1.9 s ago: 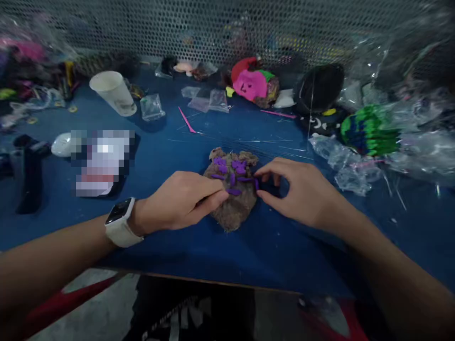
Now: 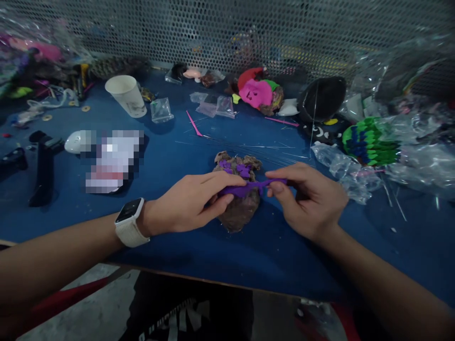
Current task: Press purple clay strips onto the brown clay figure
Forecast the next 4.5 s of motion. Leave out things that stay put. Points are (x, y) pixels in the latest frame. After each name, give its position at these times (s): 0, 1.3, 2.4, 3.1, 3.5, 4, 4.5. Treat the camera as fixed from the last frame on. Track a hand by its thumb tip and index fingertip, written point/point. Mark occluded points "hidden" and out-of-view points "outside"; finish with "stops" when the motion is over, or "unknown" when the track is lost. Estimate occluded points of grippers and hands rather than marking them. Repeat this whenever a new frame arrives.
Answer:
purple clay lump: (242, 190) (241, 201) (240, 230) (200, 164) (203, 167) (199, 170) (196, 172)
left hand: (229, 194)/(246, 185) (228, 202)/(231, 206) (245, 237)/(226, 235) (200, 167)/(198, 165) (199, 167)/(196, 173) (201, 171)/(192, 175) (204, 172)/(195, 183)
right hand: (268, 180)/(261, 177) (257, 205)/(246, 210) (245, 223)/(244, 227) (265, 190)/(259, 182) (276, 192)/(267, 195) (273, 196)/(261, 199) (272, 196)/(260, 202)

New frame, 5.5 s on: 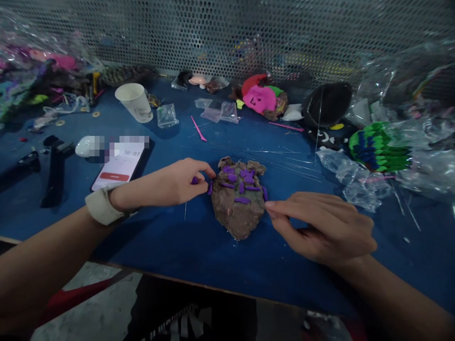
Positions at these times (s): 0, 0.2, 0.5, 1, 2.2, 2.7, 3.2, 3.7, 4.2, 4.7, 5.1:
brown clay figure: (239, 197) (239, 196) (242, 196) (255, 190) (258, 183) (255, 176) (256, 174) (230, 187) stops
purple clay lump: (195, 180) (197, 180) (199, 180) (204, 179) (202, 178) (201, 178) (201, 179) (191, 170) (247, 256) (233, 210) (223, 180)
left hand: (208, 184)/(214, 181) (215, 183)/(215, 179) (229, 181)/(222, 180) (231, 181)/(226, 185) (234, 176)/(216, 189) (232, 171)/(211, 186) (235, 176)/(220, 189) (210, 165)/(216, 160) (254, 270)/(290, 228) (244, 253)/(283, 230) (224, 183)/(235, 177)
right hand: (271, 202)/(259, 211) (268, 186)/(268, 181) (260, 180)/(267, 172) (265, 182)/(266, 160) (271, 171)/(276, 155) (286, 160)/(279, 159) (283, 164)/(278, 158) (262, 179)/(265, 168) (249, 245)/(238, 263) (252, 252)/(241, 251) (288, 178)/(290, 166)

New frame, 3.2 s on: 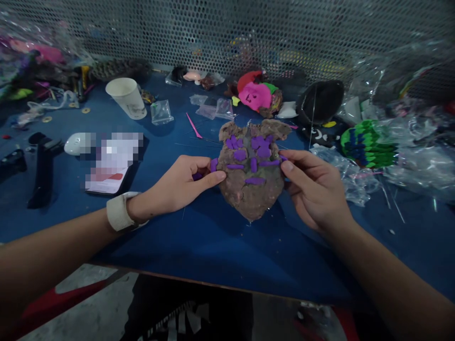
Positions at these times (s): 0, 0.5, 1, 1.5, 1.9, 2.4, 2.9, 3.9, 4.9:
brown clay figure: (252, 170) (226, 181) stops
purple clay lump: (197, 176) (187, 168) (244, 252) (229, 207) (220, 177) (239, 215) (235, 215) (228, 215) hidden
small purple clay strip: hidden hidden hidden hidden (291, 172) (242, 216) (245, 218) (243, 212) (241, 212)
left hand: (231, 173)/(217, 186) (206, 162)/(212, 157) (251, 265)/(285, 223) (241, 249)/(278, 225) (221, 180)/(231, 174) (229, 205)/(241, 202) (224, 214)/(230, 218) (232, 228)/(241, 219) (231, 230)/(222, 229)
right hand: (278, 161)/(273, 155) (258, 176)/(261, 165) (246, 241)/(235, 259) (249, 247)/(238, 247) (283, 175)/(286, 163) (244, 218)/(237, 214) (245, 216)/(244, 215) (253, 206)/(248, 214) (251, 212)/(243, 217)

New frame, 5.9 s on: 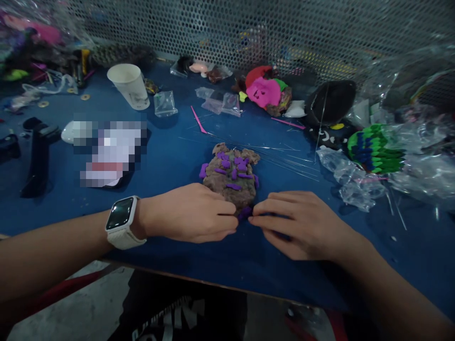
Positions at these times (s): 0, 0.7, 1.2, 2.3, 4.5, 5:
left hand: (231, 229)/(223, 227) (219, 231)/(267, 218) (240, 239)/(279, 219) (236, 215)/(236, 210) (238, 232)/(224, 225) (236, 228)/(220, 224)
right hand: (259, 219)/(250, 223) (260, 221)/(253, 225) (257, 235)/(235, 236) (258, 213)/(261, 225) unknown

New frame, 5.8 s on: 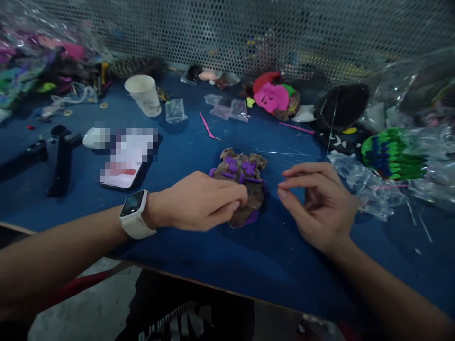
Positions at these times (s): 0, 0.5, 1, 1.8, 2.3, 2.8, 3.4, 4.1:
left hand: (229, 201)/(238, 206) (226, 197)/(249, 198) (219, 195)/(242, 199) (216, 206)/(219, 212) (218, 212)/(217, 217) (214, 209)/(221, 215) (213, 210)/(216, 213) (213, 206)/(214, 210)
right hand: (278, 187)/(277, 189) (276, 186)/(275, 188) (273, 188)/(271, 189) (271, 192)/(269, 195) (272, 194)/(269, 195) (270, 195)/(265, 198) (223, 246)/(216, 226) (223, 240)/(218, 223)

